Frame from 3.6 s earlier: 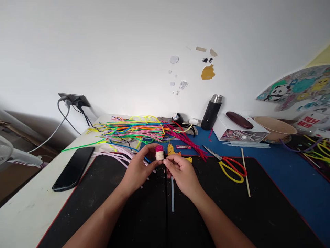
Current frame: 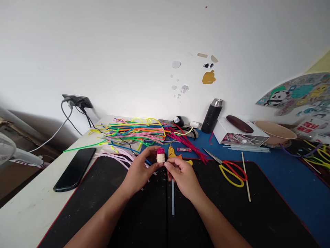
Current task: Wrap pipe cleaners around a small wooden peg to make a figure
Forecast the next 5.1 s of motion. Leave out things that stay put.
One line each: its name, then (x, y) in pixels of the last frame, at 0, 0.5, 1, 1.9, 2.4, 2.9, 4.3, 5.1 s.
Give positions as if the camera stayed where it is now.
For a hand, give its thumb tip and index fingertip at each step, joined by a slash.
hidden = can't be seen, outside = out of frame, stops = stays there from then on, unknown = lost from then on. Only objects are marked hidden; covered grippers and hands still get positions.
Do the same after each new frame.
black pipe cleaner: (167, 202) (166, 201) (162, 201) (161, 202) (165, 203) (166, 203) (161, 199) (161, 199)
right hand: (164, 162)/(164, 167) (164, 162)/(164, 166) (164, 162)/(164, 166) (165, 164)/(164, 169) (166, 166)/(165, 172) (165, 168)/(166, 173) (165, 164)/(165, 170) (165, 163)/(165, 169)

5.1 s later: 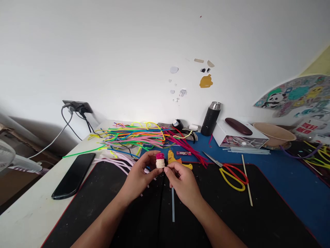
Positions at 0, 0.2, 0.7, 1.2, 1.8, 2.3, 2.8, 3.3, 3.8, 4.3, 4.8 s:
left hand: (162, 168)/(160, 155) (162, 168)/(160, 155) (162, 168)/(160, 155) (163, 168)/(161, 155) (163, 168)/(161, 155) (163, 167)/(161, 155) (161, 166)/(158, 153) (162, 167)/(160, 154) (162, 168)/(160, 154) (157, 167)/(159, 155) (158, 161)/(160, 155)

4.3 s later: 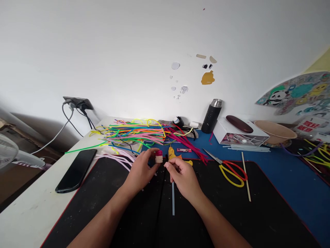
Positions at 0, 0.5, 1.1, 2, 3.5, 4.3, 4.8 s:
black pipe cleaner: (160, 201) (160, 203) (160, 206) (161, 205) (169, 203) (170, 205) (161, 154)
left hand: (158, 163)/(160, 151) (159, 157)/(160, 151) (160, 161)/(162, 161) (161, 161)/(159, 164) (160, 160)/(158, 163) (158, 162)/(157, 165) (139, 143)/(137, 147)
right hand: (165, 163)/(166, 168) (162, 165)/(164, 170) (158, 171)/(161, 177) (161, 165)/(162, 171) (161, 167)/(164, 173) (159, 169)/(163, 175) (170, 156)/(170, 163)

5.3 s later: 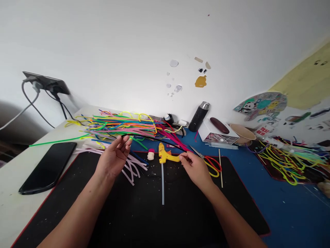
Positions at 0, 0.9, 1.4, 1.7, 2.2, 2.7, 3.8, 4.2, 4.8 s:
black pipe cleaner: (157, 140) (161, 143) (160, 139) (159, 133) (162, 129) (175, 143) (172, 150) stops
scissors with red and yellow handles: (208, 164) (204, 161) (203, 161) (205, 166) (187, 187) (168, 182) (153, 174) (153, 174) (156, 175)
left hand: (122, 138)/(122, 137) (129, 141)/(129, 140) (132, 140)/(130, 141) (134, 141)/(132, 141) (139, 145)/(138, 142) (144, 146)/(142, 145) (147, 147)/(146, 149) (148, 147)/(147, 150) (150, 149)/(149, 152)
right hand: (180, 156)/(179, 159) (213, 166)/(208, 161) (207, 167)/(204, 158) (200, 169)/(201, 162) (189, 185)/(180, 184) (176, 180)/(159, 174) (150, 176)/(149, 170) (151, 175)/(149, 170) (147, 174)/(150, 173)

